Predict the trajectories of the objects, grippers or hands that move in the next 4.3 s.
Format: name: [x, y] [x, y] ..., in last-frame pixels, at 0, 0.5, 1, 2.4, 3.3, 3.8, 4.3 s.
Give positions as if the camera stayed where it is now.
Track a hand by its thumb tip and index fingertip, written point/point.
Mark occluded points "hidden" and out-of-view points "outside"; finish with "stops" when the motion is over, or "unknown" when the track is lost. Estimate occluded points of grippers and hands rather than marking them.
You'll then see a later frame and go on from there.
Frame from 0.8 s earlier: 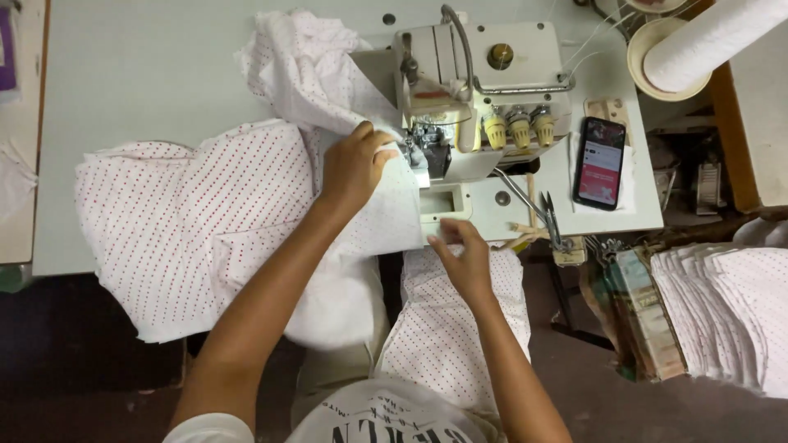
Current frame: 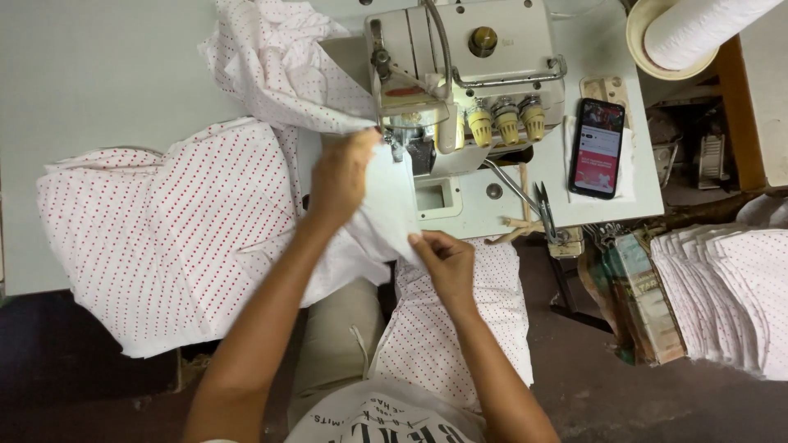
white red-dotted fabric panels, paired: [363, 224] [320, 196] [302, 159] [300, 68] stops
large white red-dotted fabric panel: [224, 209] [224, 209] [224, 209] [228, 237] [323, 272] [330, 235] [330, 235]
small white red-dotted fabric panel: [441, 335] [441, 335] [441, 335] [441, 335] [441, 335] [445, 338] [452, 346]
left hand: [367, 150]/[375, 137] [252, 184]/[227, 138] [368, 132]/[356, 93] [261, 140]/[256, 146] [369, 179]/[364, 146] [395, 296]/[390, 299] [386, 377]/[385, 378]
right hand: [408, 239]/[408, 236] [398, 226]/[400, 226] [399, 187]/[401, 203] [356, 265]/[364, 285] [386, 279]/[384, 276] [464, 282]/[462, 274] [476, 322]/[471, 314]

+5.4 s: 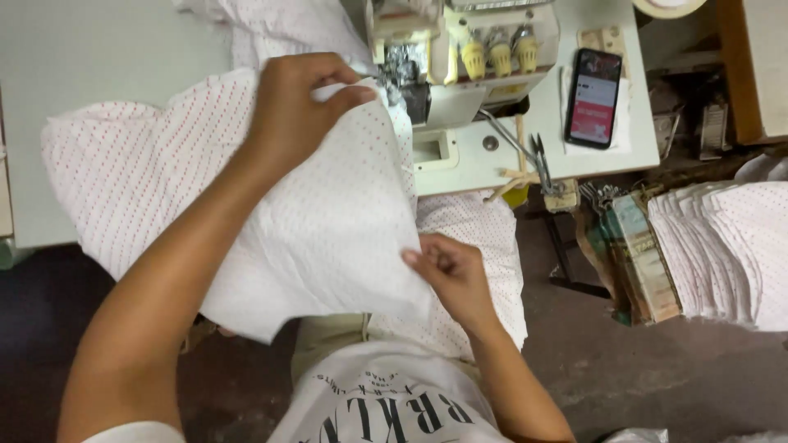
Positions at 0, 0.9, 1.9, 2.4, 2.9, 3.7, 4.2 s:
large white red-dotted fabric panel: [308, 215] [341, 229] [344, 215] [363, 191] [329, 159] [313, 86] [311, 47]
small white red-dotted fabric panel: [339, 228] [350, 274] [365, 175] [379, 162] [344, 138] [333, 77] [320, 47]
left hand: [376, 90]/[365, 88] [254, 179]/[239, 176] [374, 95]/[370, 95] [372, 104]/[376, 87] [274, 158]/[250, 114] [355, 38]/outside [301, 79]/[300, 75]
right hand: [406, 256]/[404, 256] [455, 301]/[452, 291] [393, 159]/[402, 146] [409, 173]/[412, 170] [390, 161]/[394, 162] [396, 119]/[402, 153] [417, 127]/[409, 156]

